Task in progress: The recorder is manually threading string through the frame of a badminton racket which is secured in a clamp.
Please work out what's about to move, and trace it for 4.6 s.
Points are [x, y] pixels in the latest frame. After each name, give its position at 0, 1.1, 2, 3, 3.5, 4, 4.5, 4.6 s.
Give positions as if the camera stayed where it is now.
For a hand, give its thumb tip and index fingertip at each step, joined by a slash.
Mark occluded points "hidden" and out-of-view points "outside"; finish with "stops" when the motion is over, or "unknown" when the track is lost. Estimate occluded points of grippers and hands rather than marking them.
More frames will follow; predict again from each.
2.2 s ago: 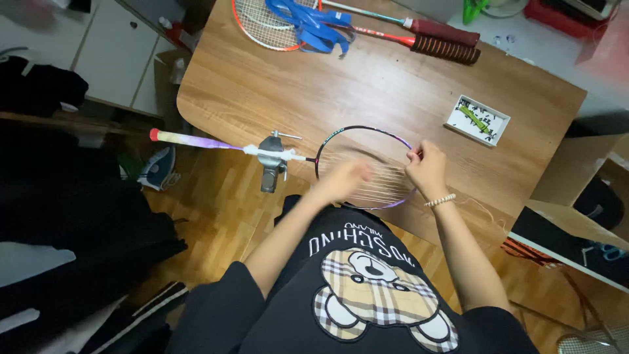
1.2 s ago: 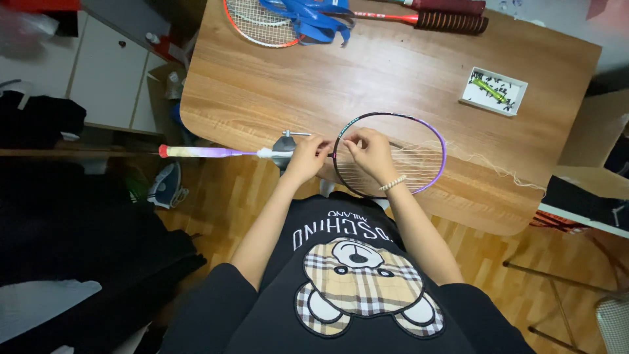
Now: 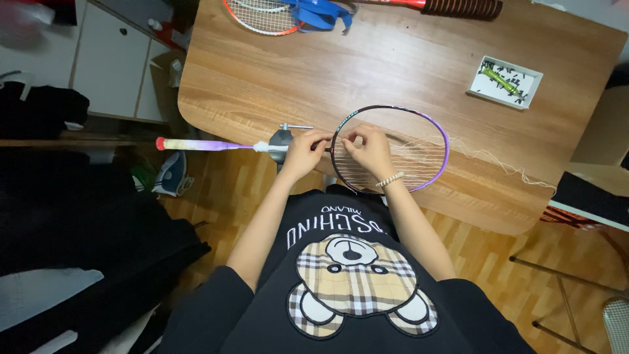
thin white racket string: [403, 146] [409, 145] [407, 144] [402, 141] [388, 144] [381, 146] [374, 151] [374, 152]
left hand: [326, 141]/[331, 134] [328, 140]/[335, 132] [329, 138]/[332, 132] [330, 119]/[327, 121] [249, 116]/[252, 123] [273, 125]/[287, 121] [299, 135]/[303, 147] [297, 133]/[303, 145]
right hand: [343, 141]/[347, 140] [347, 139]/[352, 140] [344, 140]/[348, 140] [337, 136]/[341, 129] [335, 141]/[333, 137] [337, 142]/[334, 140] [315, 153]/[315, 152] [316, 154]/[316, 152]

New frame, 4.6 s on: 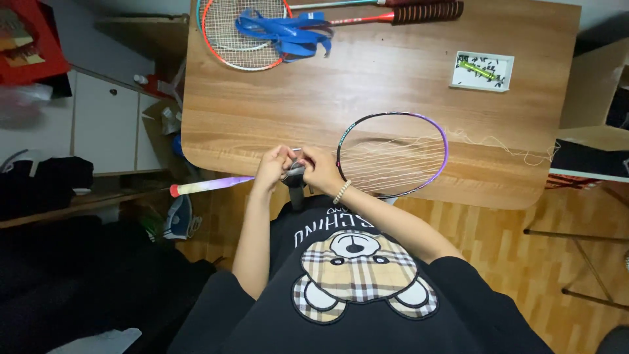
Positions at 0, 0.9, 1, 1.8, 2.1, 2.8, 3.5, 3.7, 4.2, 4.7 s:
thin white racket string: [359, 150] [276, 155] [276, 168] [314, 161] [305, 165] [307, 176] [348, 152] [410, 131] [438, 124] [435, 140]
left hand: [285, 147]/[292, 157] [153, 183]/[145, 193] [192, 195]/[179, 200] [300, 190]/[301, 187] [285, 194]/[288, 190] [254, 201]/[244, 199] [319, 152]/[325, 162] [306, 142]/[311, 152] [290, 140]/[292, 150] [285, 143]/[289, 152]
right hand: [304, 162]/[303, 161] [338, 138]/[333, 141] [334, 148]/[337, 146] [320, 242]/[327, 247] [335, 136]/[320, 136] [333, 147]/[332, 152] [334, 173]/[325, 165] [440, 127]/[433, 139] [496, 135]/[502, 130] [468, 166]/[468, 174]

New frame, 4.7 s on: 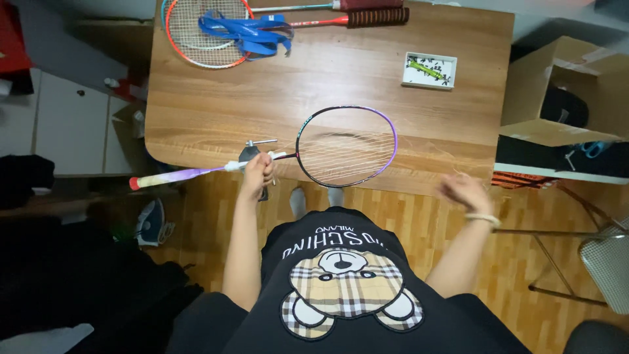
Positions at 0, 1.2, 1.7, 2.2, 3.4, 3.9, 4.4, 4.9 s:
thin white racket string: [413, 152] [299, 166] [224, 199] [280, 185] [226, 231] [269, 189] [213, 203] [247, 188]
left hand: [266, 155]/[269, 165] [288, 178]/[293, 172] [123, 276]/[125, 278] [198, 255]/[202, 254] [172, 239]/[169, 227] [249, 174]/[242, 174] [169, 217]/[174, 210] [200, 164]/[209, 174]
right hand: [443, 176]/[443, 184] [267, 234]/[274, 241] [294, 141]/[286, 154] [295, 160]/[290, 165] [270, 208]/[255, 211] [269, 199]/[264, 197] [268, 189]/[261, 191] [259, 195]/[256, 180]

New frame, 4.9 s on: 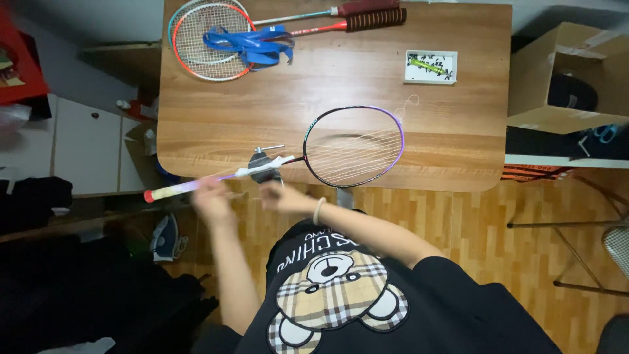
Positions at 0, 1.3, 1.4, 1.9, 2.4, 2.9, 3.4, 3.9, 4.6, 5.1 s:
thin white racket string: [251, 199] [341, 147] [347, 145] [413, 144] [375, 129] [377, 135] [380, 134] [371, 141] [395, 155] [404, 153]
left hand: [204, 179]/[213, 188] [259, 175]/[263, 187] [258, 178]/[262, 189] [243, 177]/[248, 188] [244, 177]/[250, 189] [243, 177]/[248, 189] [241, 178]/[246, 189] [253, 182]/[254, 178] [390, 149]/[379, 136] [398, 145]/[395, 142]
right hand: [262, 206]/[259, 190] [403, 131]/[378, 141] [388, 119]/[380, 124] [519, 179]/[519, 180] [373, 129]/[375, 126] [389, 130]/[387, 133] [390, 130]/[387, 132] [410, 132]/[405, 126] [396, 146]/[390, 150] [411, 148]/[402, 150]

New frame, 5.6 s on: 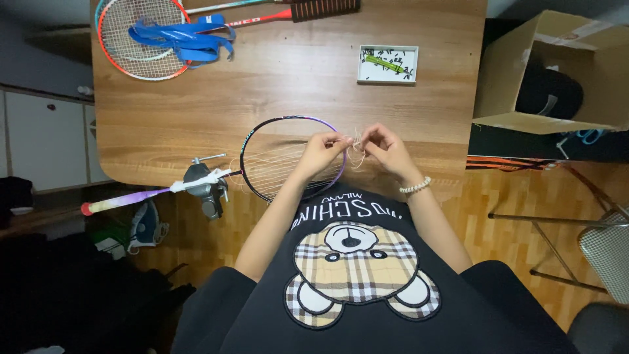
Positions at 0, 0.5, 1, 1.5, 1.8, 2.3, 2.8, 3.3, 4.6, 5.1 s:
thin white racket string: [355, 148] [352, 141] [350, 140] [352, 137] [351, 135] [349, 134] [349, 134] [351, 140] [418, 148] [439, 161]
left hand: [349, 143]/[351, 144] [347, 136]/[347, 146] [346, 137]/[348, 144] [345, 141]/[348, 142] [345, 140]/[349, 139] [344, 138]/[350, 137] [349, 143]/[351, 140] [349, 145]/[351, 139] [328, 130]/[327, 129] [316, 120]/[315, 118]

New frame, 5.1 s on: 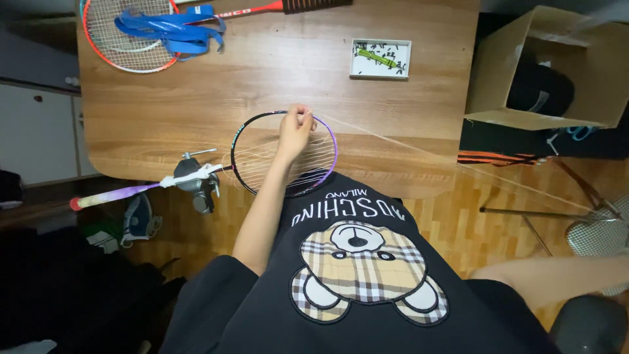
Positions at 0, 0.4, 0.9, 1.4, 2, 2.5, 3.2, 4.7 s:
thin white racket string: [432, 155] [431, 156] [349, 134] [360, 131] [378, 119] [389, 118] [395, 121] [365, 130]
left hand: [309, 114]/[308, 112] [310, 116]/[310, 115] [338, 130]/[341, 129] [335, 133]/[336, 132] [332, 115]/[333, 118] [358, 132]/[356, 124] [361, 124]/[361, 120] [359, 129]/[361, 125]

